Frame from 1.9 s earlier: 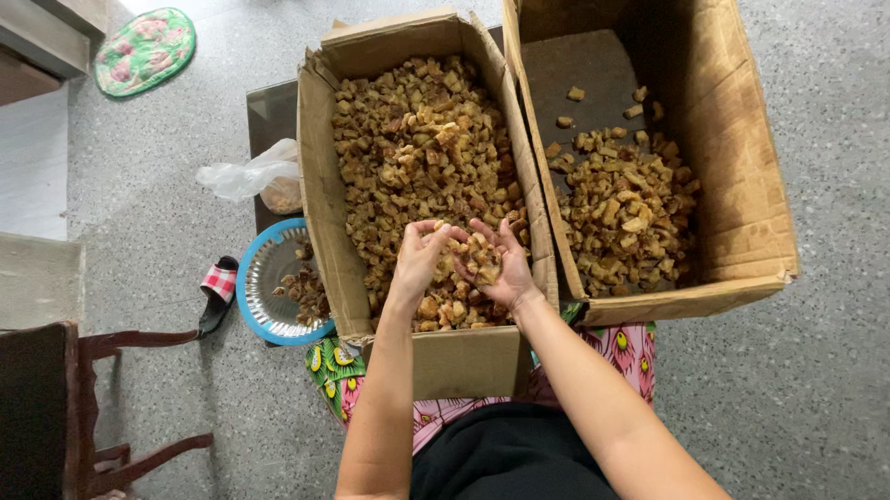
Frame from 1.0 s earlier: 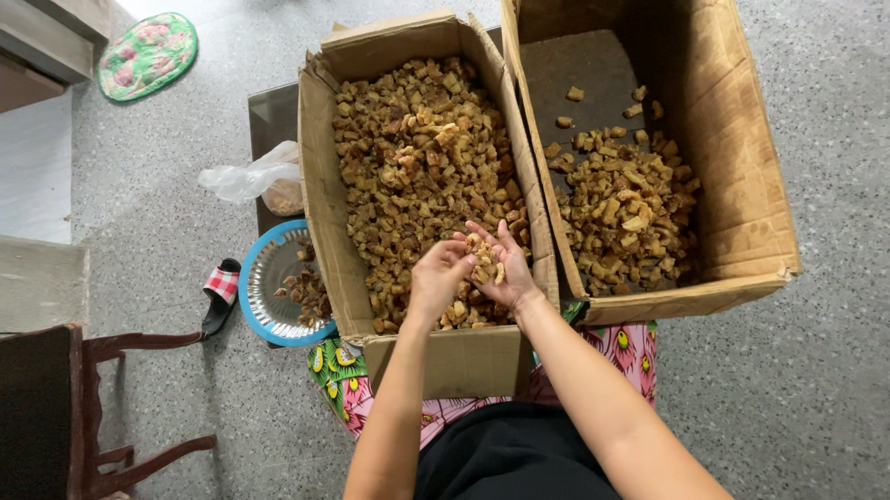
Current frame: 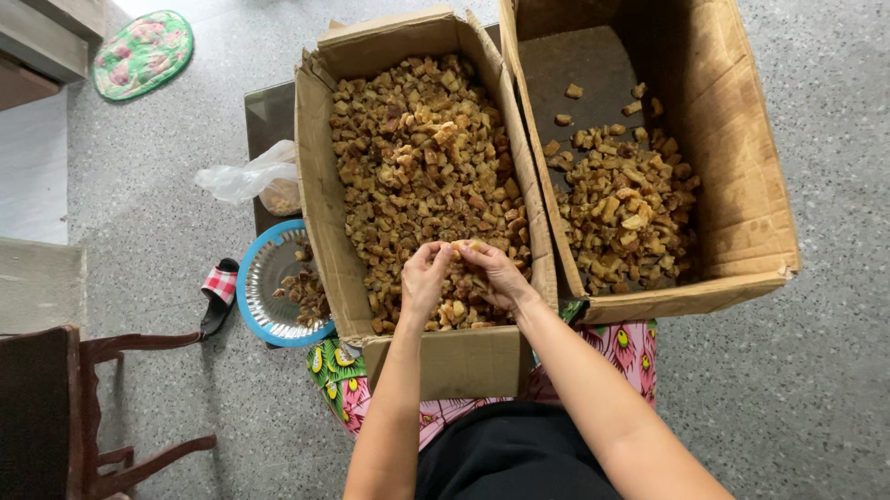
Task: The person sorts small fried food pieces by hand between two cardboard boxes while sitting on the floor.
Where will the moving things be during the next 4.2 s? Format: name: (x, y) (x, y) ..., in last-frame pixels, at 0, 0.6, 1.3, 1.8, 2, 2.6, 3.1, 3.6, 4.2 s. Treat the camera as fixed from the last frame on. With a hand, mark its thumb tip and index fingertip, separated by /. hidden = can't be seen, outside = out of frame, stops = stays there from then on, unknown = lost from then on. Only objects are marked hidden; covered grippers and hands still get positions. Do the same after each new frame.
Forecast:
left hand: (447, 245)/(448, 245) (447, 245)/(446, 246) (446, 238)/(451, 233) (413, 253)/(423, 242) (438, 249)/(447, 247) (460, 260)/(454, 249) (454, 251)/(457, 237) (449, 253)/(438, 228) (451, 249)/(446, 222)
right hand: (464, 244)/(455, 247) (462, 250)/(453, 252) (516, 219)/(462, 227) (491, 225)/(471, 227) (492, 224)/(466, 236) (479, 247)/(463, 237) (482, 250)/(465, 231) (499, 226)/(475, 221) (502, 230)/(474, 225)

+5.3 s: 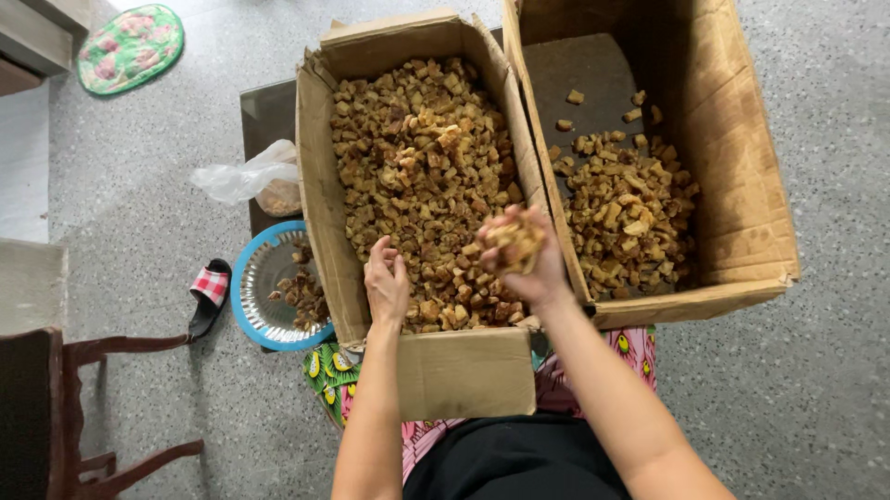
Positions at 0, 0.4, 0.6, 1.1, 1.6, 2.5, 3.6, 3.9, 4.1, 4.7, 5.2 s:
handful of fried food pieces: (513, 240) (665, 172) hidden hidden hidden hidden hidden hidden hidden hidden hidden
clump of fried food pieces: hidden hidden hidden hidden (455, 260) (457, 259) (487, 243) (596, 191) (638, 180) hidden hidden
left hand: (396, 258)/(384, 239) (378, 262)/(360, 241) (366, 263)/(349, 242) (370, 233)/(367, 221) (442, 255)/(452, 254) (437, 252)/(453, 259) (470, 270)/(459, 245) (447, 261)/(444, 251) (450, 265)/(447, 255) (368, 123)/(350, 114) (401, 151)/(388, 147)
right hand: (540, 201)/(517, 217) (713, 147)/(675, 147) (679, 139)/(692, 140) (480, 265)/(474, 262) (472, 256)/(458, 250) (473, 256)/(468, 253) (494, 241)/(476, 239) (585, 209)/(587, 192) (640, 186)/(642, 168) (448, 109)/(467, 96) (427, 169)/(441, 150)

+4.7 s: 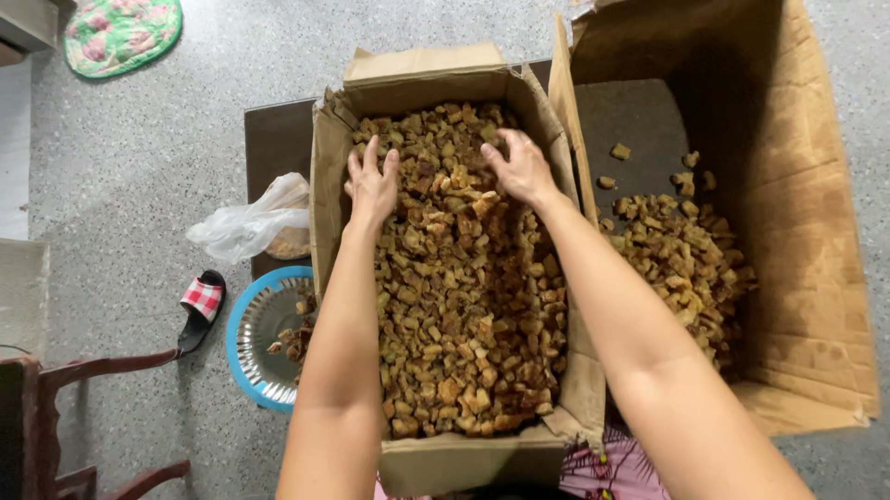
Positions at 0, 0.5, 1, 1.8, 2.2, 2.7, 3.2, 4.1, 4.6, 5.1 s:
handful of fried food pieces: hidden hidden hidden hidden hidden hidden hidden (469, 278) (483, 294) (485, 297)
left hand: (393, 153)/(373, 139) (426, 184)/(411, 173) (456, 258)/(432, 231) (460, 224)/(431, 206) (436, 262)/(422, 253) (453, 311)/(425, 272) (438, 296)/(432, 289) (440, 288)/(430, 267) (488, 304)/(481, 280) (481, 307)/(478, 283)
right hand: (480, 144)/(499, 128) (453, 203)/(467, 180) (470, 274)/(463, 226) (476, 220)/(492, 182) (475, 246)/(487, 211) (479, 297)/(467, 282) (461, 228)/(475, 196) (482, 290)/(502, 254) (499, 287)/(478, 273) (496, 296)/(489, 276)

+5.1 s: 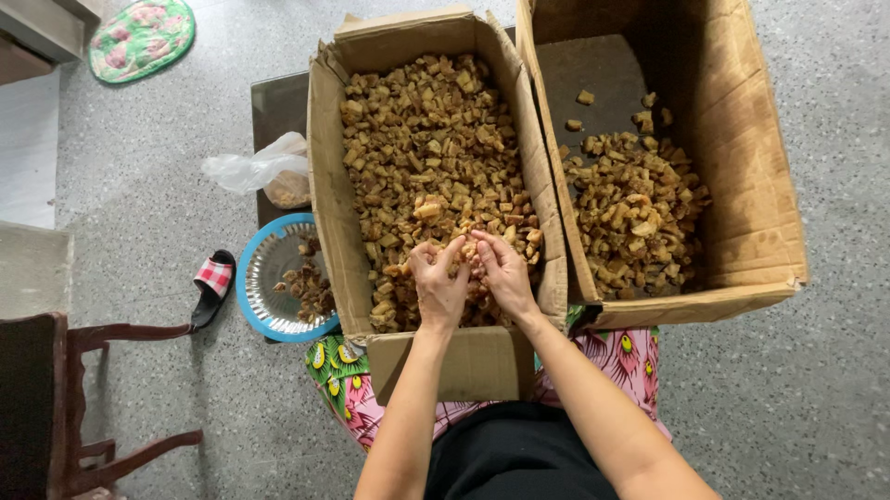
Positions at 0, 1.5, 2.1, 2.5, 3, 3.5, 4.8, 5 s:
left hand: (464, 264)/(459, 239) (463, 254)/(468, 240) (436, 241)/(441, 229) (443, 245)/(451, 236) (473, 257)/(466, 239) (439, 245)/(454, 236) (442, 247)/(458, 243) (447, 248)/(465, 247)
right hand: (477, 249)/(471, 235) (490, 251)/(470, 245) (501, 229)/(490, 218) (474, 263)/(465, 244) (480, 249)/(474, 241) (495, 239)/(479, 235) (511, 229)/(500, 229) (485, 252)/(472, 240)

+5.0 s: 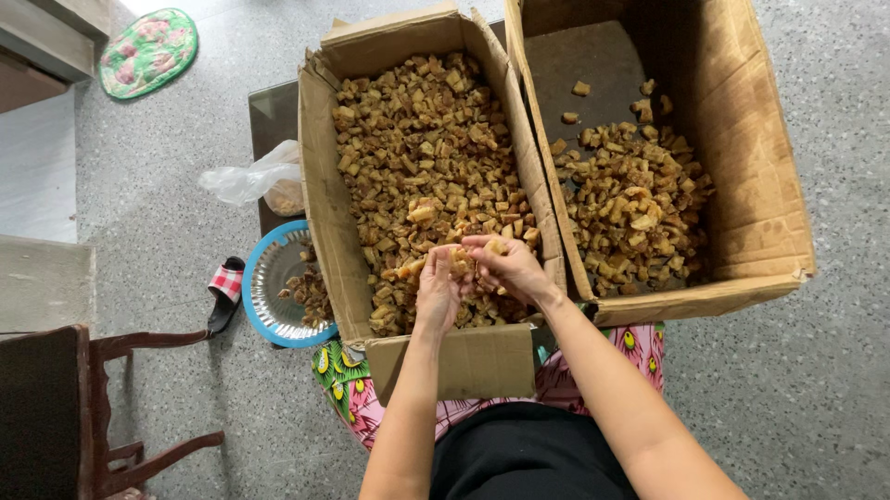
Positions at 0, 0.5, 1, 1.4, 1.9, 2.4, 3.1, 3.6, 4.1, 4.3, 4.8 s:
left hand: (439, 249)/(459, 247) (468, 257)/(453, 243) (432, 250)/(454, 245) (456, 255)/(457, 249) (442, 254)/(448, 242) (467, 259)/(461, 244) (469, 259)/(452, 235) (440, 257)/(447, 251) (455, 255)/(464, 248) (452, 254)/(464, 248) (470, 260)/(461, 244)

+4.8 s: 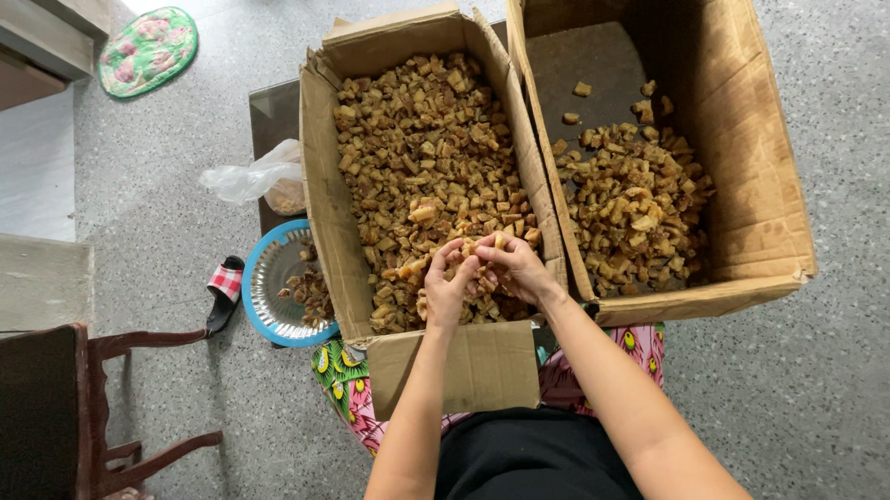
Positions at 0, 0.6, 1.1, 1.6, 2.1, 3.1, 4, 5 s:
handful of fried food pieces: (480, 250) (480, 259) (487, 247) (504, 232) hidden hidden hidden hidden
clump of fried food pieces: (423, 211) (423, 211) (423, 211) (423, 211) (423, 211) (460, 214) (449, 242) (442, 247)
left hand: (471, 259)/(463, 244) (433, 250)/(449, 240) (461, 229)/(477, 224) (409, 260)/(399, 248) (433, 223)/(399, 203) (468, 228)/(452, 207) (456, 255)/(446, 229) (450, 253)/(438, 234)
right hand: (483, 247)/(479, 245) (497, 234)/(477, 225) (511, 211)/(478, 213) (508, 199)/(497, 211) (596, 120)/(624, 104) (483, 207)/(480, 195) (471, 240)/(468, 241) (474, 235)/(476, 236)

